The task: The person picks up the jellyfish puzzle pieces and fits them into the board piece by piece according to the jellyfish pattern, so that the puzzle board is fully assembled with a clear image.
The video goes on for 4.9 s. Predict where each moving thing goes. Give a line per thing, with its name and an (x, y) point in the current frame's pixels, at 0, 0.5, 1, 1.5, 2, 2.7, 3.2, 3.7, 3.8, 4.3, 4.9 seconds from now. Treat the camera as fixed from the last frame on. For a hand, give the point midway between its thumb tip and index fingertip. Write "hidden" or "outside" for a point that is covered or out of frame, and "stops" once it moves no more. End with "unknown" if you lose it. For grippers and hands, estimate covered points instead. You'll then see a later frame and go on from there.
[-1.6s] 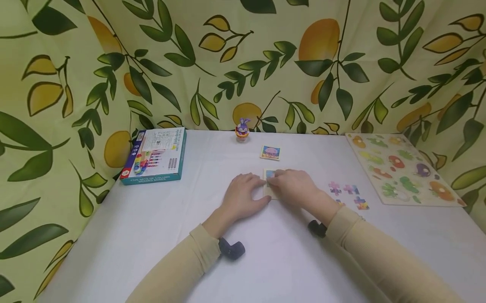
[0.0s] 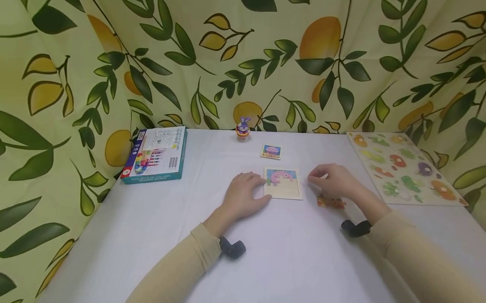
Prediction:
pink and purple center puzzle piece: (336, 188) (336, 188) (336, 188) (336, 187) (329, 180) (292, 180) (286, 180) (282, 182) stops
right hand: (313, 180) (328, 181) (338, 186) (342, 188) (330, 183) (295, 181) (290, 180) (288, 181) (288, 182) (289, 182) (326, 181)

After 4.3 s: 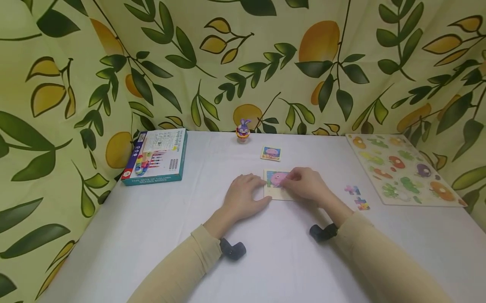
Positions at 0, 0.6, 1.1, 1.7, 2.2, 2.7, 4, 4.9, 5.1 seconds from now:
pink and blue edge puzzle piece: (352, 190) hidden hidden (350, 191) (336, 185) (313, 180) (292, 182) stops
right hand: (289, 183) (325, 182) (353, 186) (359, 192) (342, 186) (316, 182) (298, 183) (321, 203) (324, 205)

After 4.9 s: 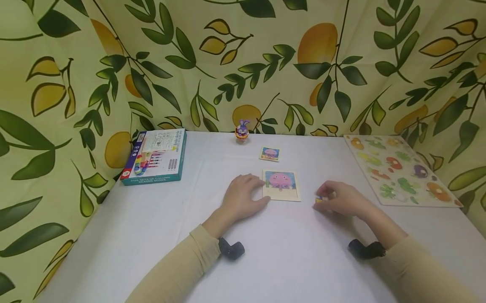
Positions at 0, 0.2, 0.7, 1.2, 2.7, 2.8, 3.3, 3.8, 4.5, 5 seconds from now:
yellow and orange corner puzzle piece: (319, 201) (320, 203) (317, 199) (305, 193) (273, 192) stops
right hand: (320, 203) (322, 205) (319, 202) (304, 199) (279, 188) (278, 188) (275, 188) stops

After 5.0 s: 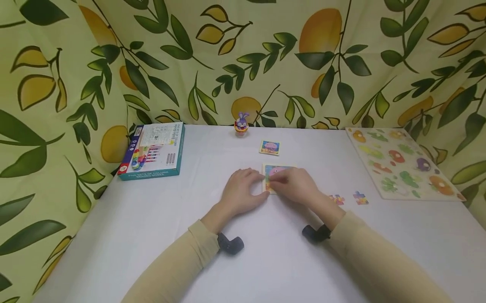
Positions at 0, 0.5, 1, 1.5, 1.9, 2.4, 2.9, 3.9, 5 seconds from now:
orange and pink edge puzzle piece: (338, 199) (337, 199) (336, 199) (336, 199) (332, 198) (322, 192) (303, 184) (280, 187) (281, 188)
right hand: (273, 183) (295, 184) (324, 189) (337, 202) (337, 201) (325, 196) (306, 186) (285, 186) (300, 189)

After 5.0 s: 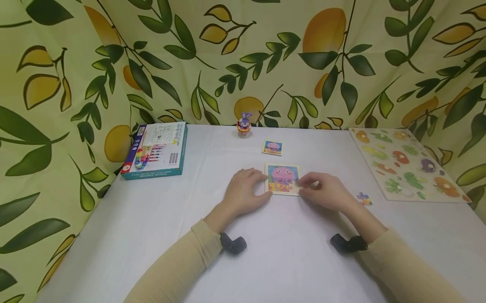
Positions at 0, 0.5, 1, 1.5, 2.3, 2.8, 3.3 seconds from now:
blue, purple and yellow corner puzzle piece: (364, 199) (364, 199) (364, 199) (365, 197) (311, 191) (297, 187) (294, 187)
right hand: (303, 189) (338, 193) (359, 195) (366, 201) (316, 191) (302, 184) (297, 183)

